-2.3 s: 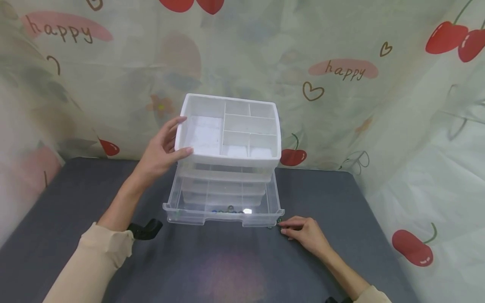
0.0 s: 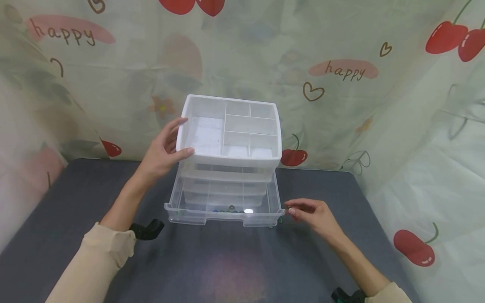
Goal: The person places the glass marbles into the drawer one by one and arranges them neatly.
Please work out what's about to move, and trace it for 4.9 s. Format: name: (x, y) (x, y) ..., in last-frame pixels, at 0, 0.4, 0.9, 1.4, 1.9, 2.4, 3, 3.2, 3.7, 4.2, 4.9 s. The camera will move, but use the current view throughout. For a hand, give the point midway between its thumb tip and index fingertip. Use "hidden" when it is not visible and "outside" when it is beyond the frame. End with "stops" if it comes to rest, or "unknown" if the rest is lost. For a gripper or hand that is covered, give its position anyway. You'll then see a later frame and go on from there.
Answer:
glass marble with orange swirl: (287, 209) (287, 200) (286, 193) (285, 185) (278, 181) (265, 175) (245, 176) (238, 176) (223, 176) (214, 179) (208, 191)
right hand: (286, 206) (286, 199) (285, 191) (284, 185) (277, 181) (264, 177) (245, 176) (239, 177) (225, 177) (215, 180) (210, 191)

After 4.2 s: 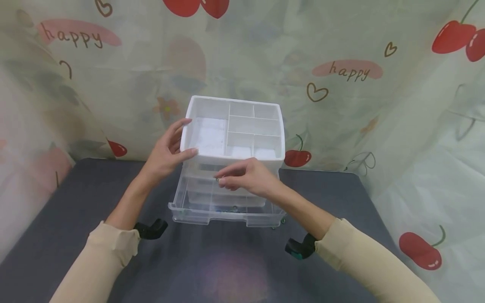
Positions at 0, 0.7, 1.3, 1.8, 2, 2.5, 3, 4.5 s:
glass marble with orange swirl: (217, 179) (211, 191) (214, 209) stops
right hand: (219, 180) (213, 191) (213, 195) (216, 188) (218, 186) (232, 183) (254, 179) (287, 193)

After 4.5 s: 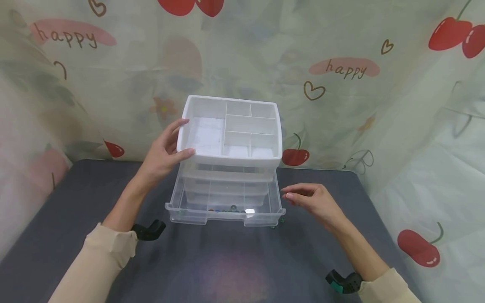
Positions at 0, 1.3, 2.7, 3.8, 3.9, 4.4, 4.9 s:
dark green glass marble: (281, 221) (281, 221) (283, 218) (288, 211) (288, 209) (289, 199) (294, 192)
right hand: (284, 192) (281, 212) (280, 216) (287, 209) (287, 208) (288, 198) (292, 191)

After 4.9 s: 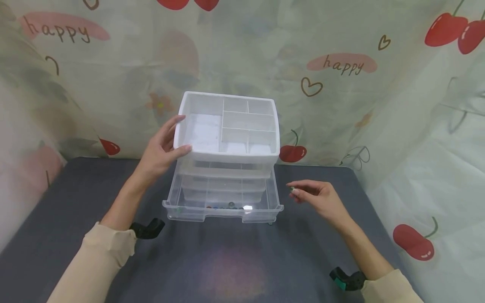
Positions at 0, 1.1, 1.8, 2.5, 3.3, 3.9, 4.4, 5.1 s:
dark green glass marble: (292, 189) (285, 178) (266, 175) (248, 175) (225, 175) (211, 177) (207, 186) (205, 188)
right hand: (289, 188) (282, 179) (266, 176) (247, 176) (226, 176) (212, 178) (208, 186) (207, 187)

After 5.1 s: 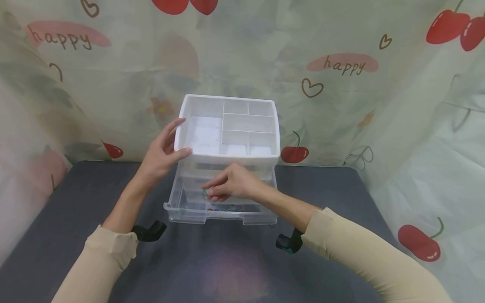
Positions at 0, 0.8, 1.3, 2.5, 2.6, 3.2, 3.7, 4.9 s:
right hand: (208, 190) (210, 191) (219, 189) (271, 179) (277, 180) (287, 193) (279, 209) (275, 222)

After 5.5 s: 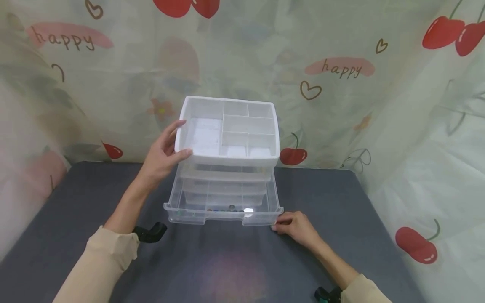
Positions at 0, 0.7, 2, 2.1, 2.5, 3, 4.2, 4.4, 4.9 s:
light green glass marble: (273, 226) (280, 216) (286, 193) (286, 190) (285, 182) (279, 174) (232, 174) (226, 174) (210, 182)
right hand: (271, 224) (276, 213) (284, 192) (284, 190) (283, 183) (278, 175) (233, 175) (229, 175) (213, 183)

